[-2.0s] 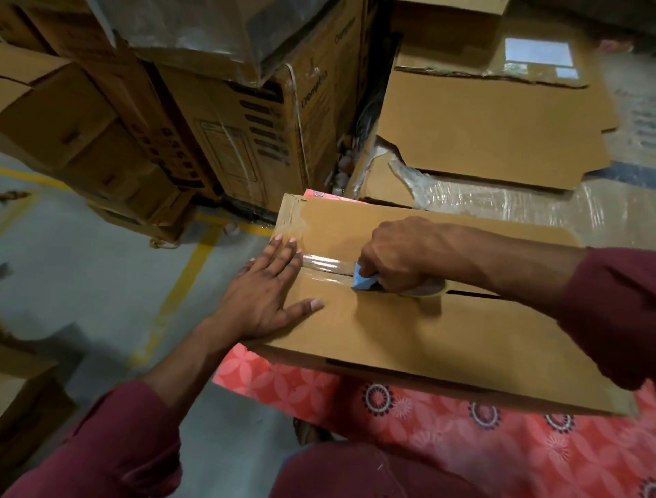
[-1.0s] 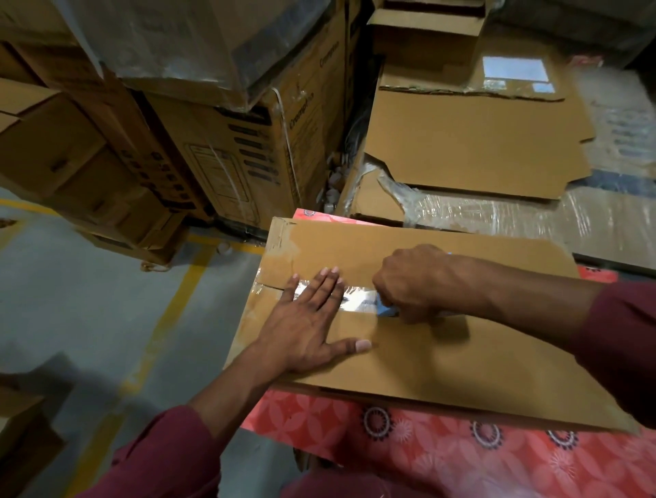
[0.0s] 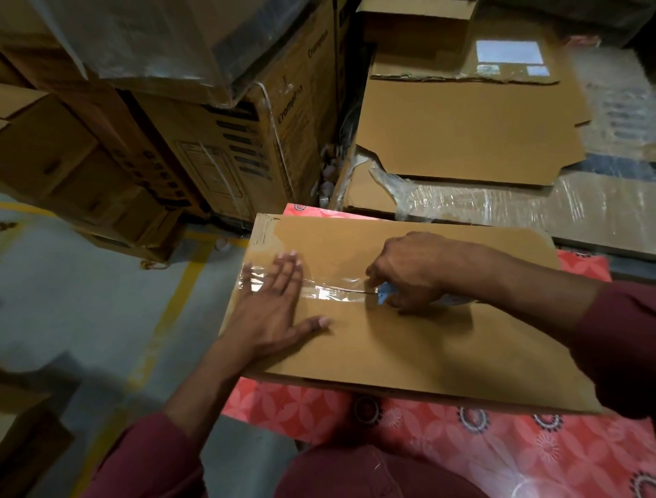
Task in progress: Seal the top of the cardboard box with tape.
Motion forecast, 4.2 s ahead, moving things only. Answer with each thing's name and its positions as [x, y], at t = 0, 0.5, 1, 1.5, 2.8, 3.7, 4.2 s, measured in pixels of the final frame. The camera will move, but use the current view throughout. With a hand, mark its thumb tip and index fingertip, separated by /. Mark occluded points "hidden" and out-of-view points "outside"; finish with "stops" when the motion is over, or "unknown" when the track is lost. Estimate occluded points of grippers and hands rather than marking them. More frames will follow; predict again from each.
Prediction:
brown cardboard box: [405, 303] [400, 304] [398, 300] [400, 305] [397, 301] [390, 300] [388, 301]
blue tape dispenser with clear tape: [400, 295] [414, 284] [428, 289] [428, 293] [455, 304] [505, 303] [542, 308]
left hand: [326, 313]/[297, 258] [340, 317]/[318, 262] [346, 318]/[320, 260] [397, 342]/[383, 279] [457, 360]/[429, 284] [505, 358]/[473, 278] [497, 360]/[472, 284]
right hand: [385, 302]/[365, 285] [404, 299]/[398, 295] [437, 302]/[391, 272] [447, 309]/[417, 296] [467, 316]/[463, 308] [515, 327]/[502, 301] [556, 314]/[536, 298]

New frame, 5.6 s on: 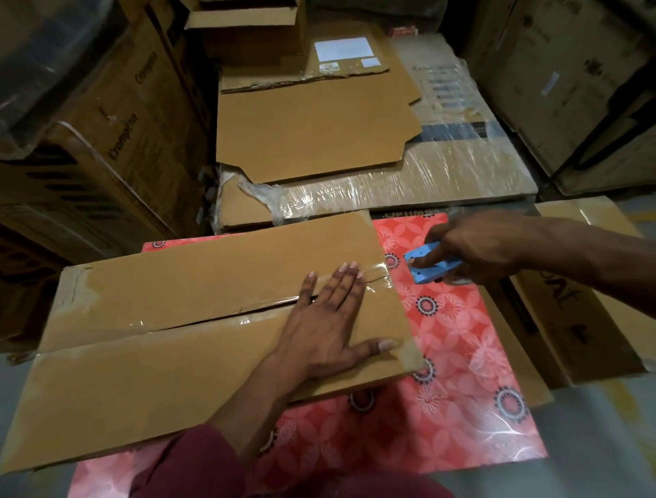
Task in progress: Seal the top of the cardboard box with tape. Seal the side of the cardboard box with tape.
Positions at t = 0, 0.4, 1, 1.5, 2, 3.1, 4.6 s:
brown cardboard box: [215, 323] [226, 317] [234, 316] [240, 313] [239, 316] [234, 311] [231, 314]
blue tape dispenser with clear tape: [439, 265] [440, 276] [463, 275] [436, 297] [423, 297] [422, 297] [453, 279]
left hand: [388, 341]/[360, 271] [391, 340]/[366, 271] [393, 341]/[370, 273] [430, 331]/[405, 268] [427, 329]/[402, 270] [428, 326]/[389, 289] [419, 319]/[377, 267]
right hand: [444, 283]/[404, 266] [443, 291]/[404, 277] [471, 291]/[421, 261] [435, 319]/[411, 261] [418, 319]/[410, 264] [432, 288]/[421, 281] [451, 295]/[435, 237]

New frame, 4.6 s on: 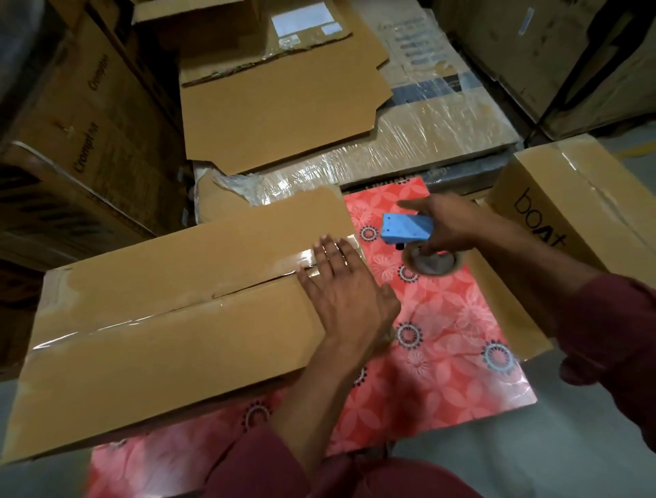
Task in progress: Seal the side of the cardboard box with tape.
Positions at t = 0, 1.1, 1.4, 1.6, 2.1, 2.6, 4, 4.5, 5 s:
brown cardboard box: [200, 308] [291, 227] [291, 227] [291, 227] [291, 227] [291, 227] [291, 227] [293, 231] [290, 222]
blue tape dispenser with clear tape: [418, 240] [305, 309] [268, 323] [239, 328] [208, 335] [219, 333] [238, 338] [226, 349] [275, 341]
left hand: [384, 285]/[338, 240] [242, 300]/[265, 305] [207, 300]/[243, 313] [198, 302]/[229, 314] [195, 319]/[208, 319] [181, 330]/[185, 329] [186, 350]/[180, 318] [234, 367]/[230, 319] [242, 370]/[234, 321]
right hand: [417, 256]/[397, 201] [320, 322]/[276, 278] [278, 333]/[260, 288] [250, 339]/[234, 290] [221, 346]/[206, 299] [226, 344]/[218, 303] [246, 346]/[214, 294] [226, 371]/[222, 340] [280, 365]/[260, 336]

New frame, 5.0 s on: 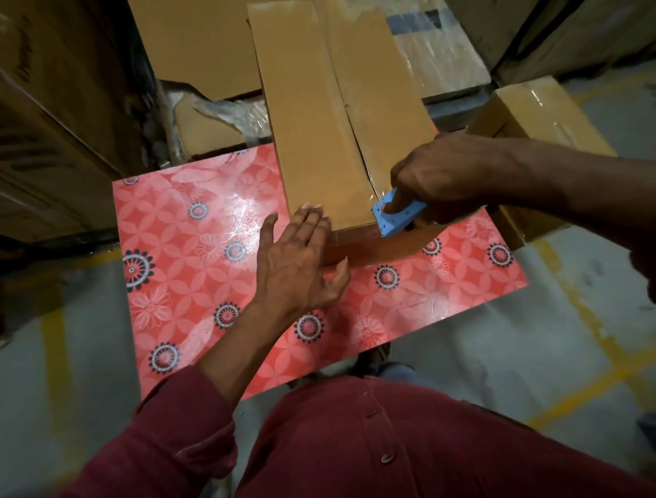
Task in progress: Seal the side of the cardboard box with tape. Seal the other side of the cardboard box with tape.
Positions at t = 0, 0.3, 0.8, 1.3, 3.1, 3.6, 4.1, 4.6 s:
brown cardboard box: [351, 128] [352, 123] [354, 125] [355, 128] [352, 134] [336, 131] [336, 124] [337, 124]
blue tape dispenser with clear tape: [405, 213] [402, 214] [475, 199] [477, 201] [456, 234] [465, 226] stops
left hand: [339, 259]/[322, 218] [386, 253]/[363, 205] [383, 256]/[368, 209] [464, 247]/[438, 195] [487, 183]/[465, 192] [473, 177]/[464, 176] [473, 178]/[455, 185] [471, 176]/[453, 185]
right hand: [412, 232]/[376, 217] [418, 234]/[382, 219] [510, 210]/[468, 203] [518, 207]/[478, 197] [469, 227]/[445, 224] [453, 249]/[453, 204] [417, 278]/[439, 229] [408, 265]/[441, 224]

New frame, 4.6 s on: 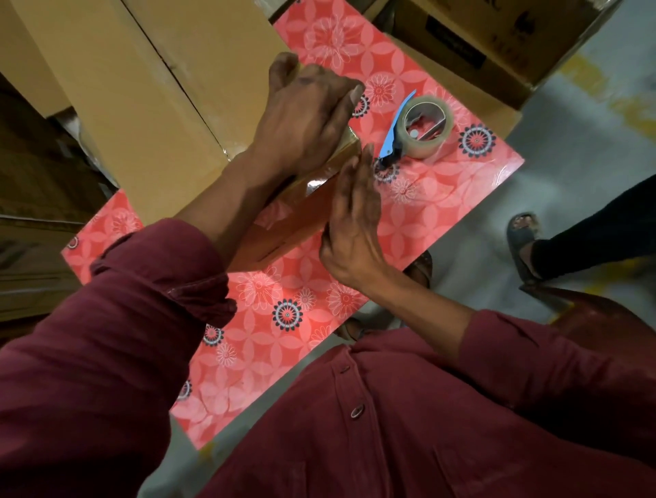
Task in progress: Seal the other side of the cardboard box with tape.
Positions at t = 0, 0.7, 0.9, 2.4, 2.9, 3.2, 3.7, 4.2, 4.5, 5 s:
brown cardboard box: [184, 92] [179, 89] [175, 86] [184, 137] [178, 134] [188, 150] [129, 161] [91, 197] [66, 213] [42, 280]
left hand: [350, 87]/[345, 104] [329, 73]/[335, 52] [330, 74]/[336, 56] [194, 275]/[184, 217] [202, 264]/[185, 214] [214, 258]/[186, 220] [247, 226]/[222, 207] [230, 293]/[189, 258] [143, 341]/[119, 312] [154, 260]/[147, 297]
right hand: [331, 232]/[351, 164] [345, 138]/[352, 106] [355, 157]/[355, 108] [245, 248]/[213, 207] [229, 260]/[210, 208] [215, 270]/[209, 213] [284, 199]/[291, 174] [248, 209]/[208, 172] [195, 272]/[157, 239] [191, 212]/[171, 175]

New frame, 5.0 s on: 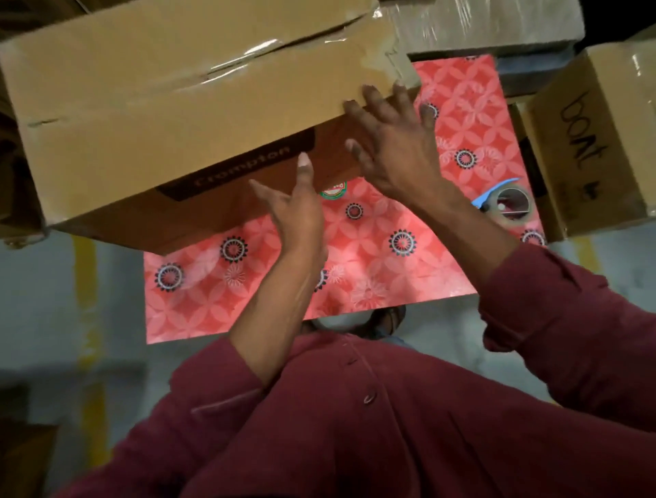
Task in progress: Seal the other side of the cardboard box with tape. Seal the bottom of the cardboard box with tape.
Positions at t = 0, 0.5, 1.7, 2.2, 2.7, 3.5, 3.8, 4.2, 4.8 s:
brown cardboard box: [210, 103] [190, 127] [297, 89] [302, 79] [311, 82] [307, 87] stops
blue tape dispenser with clear tape: [505, 204] [505, 204] [505, 204] [499, 211] [489, 213] [393, 274] [353, 282] [283, 250] [340, 216]
left hand: [306, 154]/[251, 179] [258, 201]/[202, 199] [271, 157]/[201, 124] [403, 150]/[366, 116] [400, 147]/[376, 122] [334, 264]/[361, 268] [298, 273]/[318, 272] [232, 262]/[241, 243] [236, 238]/[246, 252]
right hand: [352, 141]/[354, 103] [281, 183]/[285, 165] [377, 156]/[413, 117] [469, 206]/[459, 183] [495, 204]/[464, 198] [414, 275]/[373, 248] [369, 283]/[330, 253] [284, 266]/[229, 230] [343, 228]/[288, 212]

